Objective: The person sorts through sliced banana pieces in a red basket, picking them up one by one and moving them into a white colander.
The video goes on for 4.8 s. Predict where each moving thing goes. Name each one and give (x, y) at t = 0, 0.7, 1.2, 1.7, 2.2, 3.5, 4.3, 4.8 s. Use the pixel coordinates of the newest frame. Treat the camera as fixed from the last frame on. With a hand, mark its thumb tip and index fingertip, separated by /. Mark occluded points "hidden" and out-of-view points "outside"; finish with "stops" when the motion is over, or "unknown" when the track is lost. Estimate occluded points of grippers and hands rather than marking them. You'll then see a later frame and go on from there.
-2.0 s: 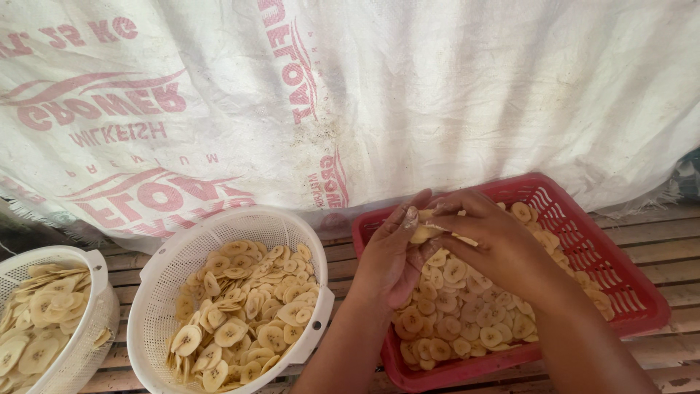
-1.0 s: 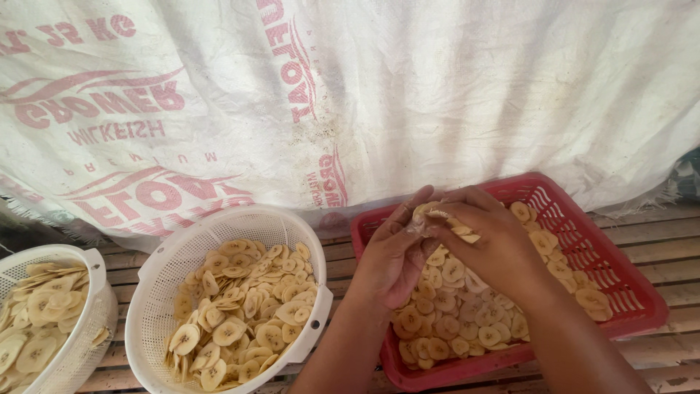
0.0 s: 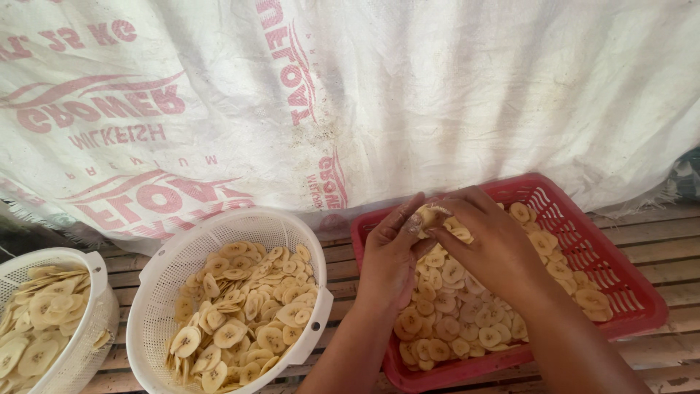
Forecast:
bunch of banana slices: (431, 217) (425, 216) (414, 208) (426, 217) (433, 227) (486, 197) hidden hidden
bunch of banana slices: hidden hidden hidden hidden hidden hidden (345, 230) (407, 227)
left hand: (416, 217)/(422, 196) (418, 221)/(415, 192) (406, 222)/(402, 190) (422, 224)/(419, 190) (434, 241)/(422, 194) (334, 207)/(328, 190) (328, 238)/(341, 221) (403, 239)/(408, 213)
right hand: (431, 230)/(433, 204) (439, 228)/(439, 201) (453, 214)/(452, 202) (463, 220)/(457, 206) (442, 230)/(435, 211) (484, 194)/(481, 182) (459, 218)/(453, 207) (416, 246)/(406, 225)

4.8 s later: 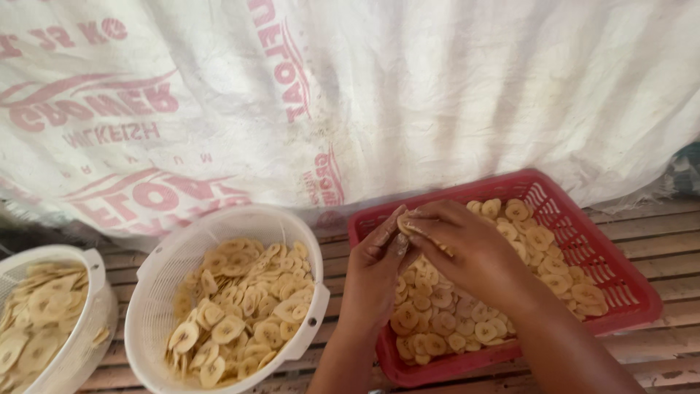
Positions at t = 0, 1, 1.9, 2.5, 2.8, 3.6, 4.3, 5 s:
bunch of banana slices: (406, 224) (407, 228) (391, 226) (395, 229) (399, 235) hidden hidden hidden
bunch of banana slices: hidden hidden hidden hidden hidden hidden (238, 261) (420, 236)
left hand: (402, 236)/(407, 210) (408, 250)/(404, 219) (378, 235)/(382, 221) (385, 237)/(387, 223) (396, 242)/(397, 225) (264, 283)/(277, 244) (246, 275)/(245, 253) (416, 242)/(408, 200)
right hand: (415, 243)/(406, 222) (411, 237)/(418, 227) (412, 244)/(405, 230) (444, 208)/(436, 197) (418, 235)/(415, 223) (458, 207)/(458, 178) (454, 210)/(453, 185) (430, 243)/(418, 224)

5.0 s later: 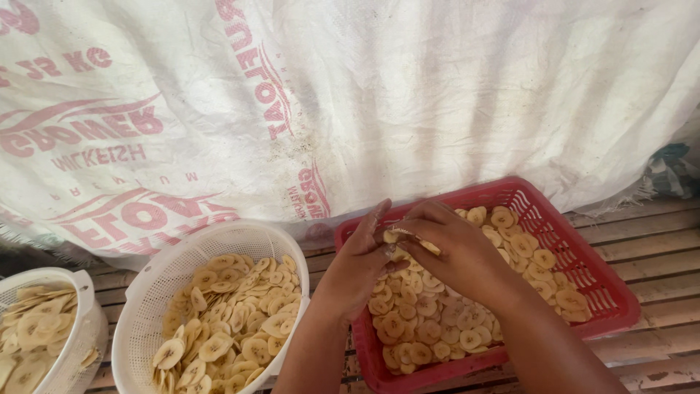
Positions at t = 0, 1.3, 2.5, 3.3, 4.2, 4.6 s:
bunch of banana slices: (396, 241) (392, 237) (394, 227) (400, 229) (400, 237) (397, 230)
left hand: (393, 247)/(386, 205) (383, 243)/(387, 201) (391, 235)/(396, 210) (397, 238)/(405, 226) (391, 228)/(403, 221) (390, 239)/(394, 205)
right hand: (405, 248)/(392, 229) (431, 209)/(431, 198) (406, 245)/(399, 219) (410, 234)/(411, 214) (423, 219)/(418, 207) (416, 231)/(416, 212)

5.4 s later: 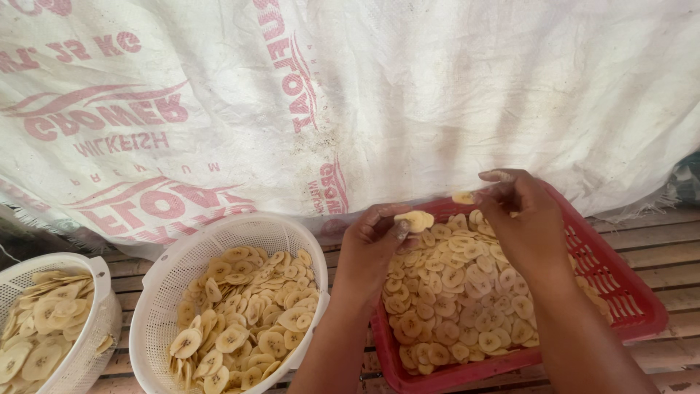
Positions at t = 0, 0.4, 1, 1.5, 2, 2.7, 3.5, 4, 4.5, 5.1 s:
large bunch of banana slices: hidden hidden hidden hidden hidden hidden hidden (207, 330) (203, 284) (413, 268)
left hand: (404, 224)/(409, 210) (409, 227)/(414, 213) (412, 226)/(416, 216) (415, 225)/(421, 211) (400, 216)/(402, 208) (399, 218)/(401, 210) (315, 261)/(306, 236) (196, 347)/(208, 312) (200, 282)/(206, 252) (394, 255)/(408, 230)
right hand: (479, 198)/(483, 182) (443, 231)/(436, 208) (456, 220)/(448, 207) (447, 226)/(438, 212) (471, 198)/(467, 191) (478, 197)/(474, 191) (474, 194)/(468, 185) (473, 201)/(467, 189) (468, 205)/(460, 198) (421, 262)/(405, 244)

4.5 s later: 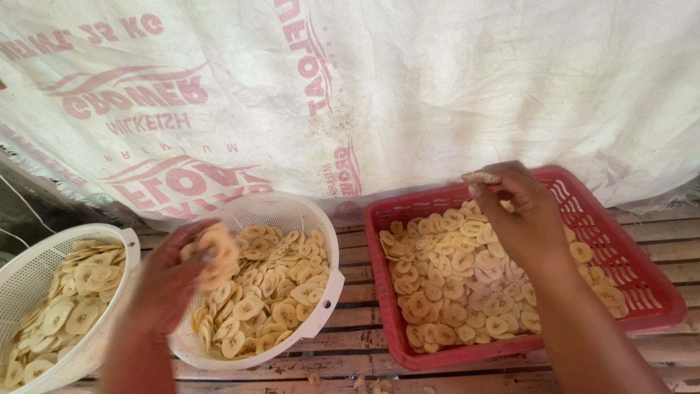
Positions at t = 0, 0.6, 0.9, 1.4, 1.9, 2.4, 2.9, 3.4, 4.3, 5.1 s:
large bunch of banana slices: (215, 255) (415, 250) (413, 253) (396, 230) (407, 244) (407, 241) (407, 241) (411, 241) (410, 240) (404, 238)
left hand: (213, 253)/(219, 226) (397, 237)/(413, 213) (408, 252)/(417, 216) (383, 238)/(388, 199) (402, 246)/(407, 208) (403, 242)/(407, 209) (403, 234)/(406, 207) (408, 232)/(410, 209) (405, 231)/(409, 206) (407, 230)/(407, 214)
right hand: (473, 189)/(465, 182) (422, 244)/(408, 226) (420, 242)/(410, 219) (452, 202)/(448, 188) (420, 238)/(410, 226) (446, 204)/(439, 191) (410, 238)/(408, 226) (419, 232)/(413, 216) (416, 237)/(413, 220) (441, 213)/(438, 203)

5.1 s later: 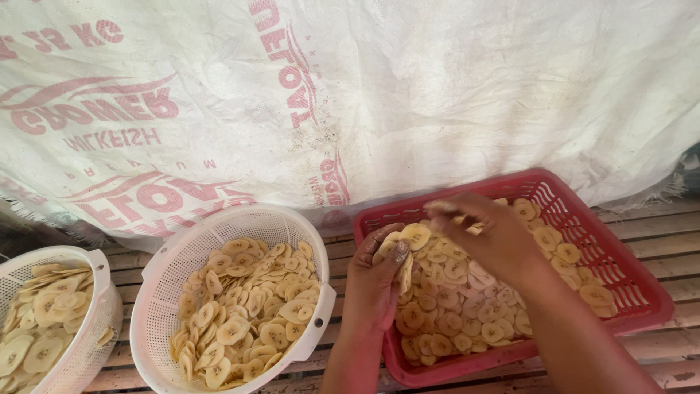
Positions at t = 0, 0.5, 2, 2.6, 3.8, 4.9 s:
large bunch of banana slices: (400, 252) (396, 254) (385, 248) (391, 258) stops
left hand: (403, 243)/(402, 227) (401, 243)/(399, 228) (386, 241)/(383, 229) (398, 245)/(403, 237) (362, 234)/(396, 228) (391, 241)/(394, 226)
right hand: (438, 225)/(433, 214) (434, 241)/(423, 232) (459, 220)/(458, 210) (432, 234)/(424, 222) (440, 229)/(431, 215) (421, 234)/(413, 225)

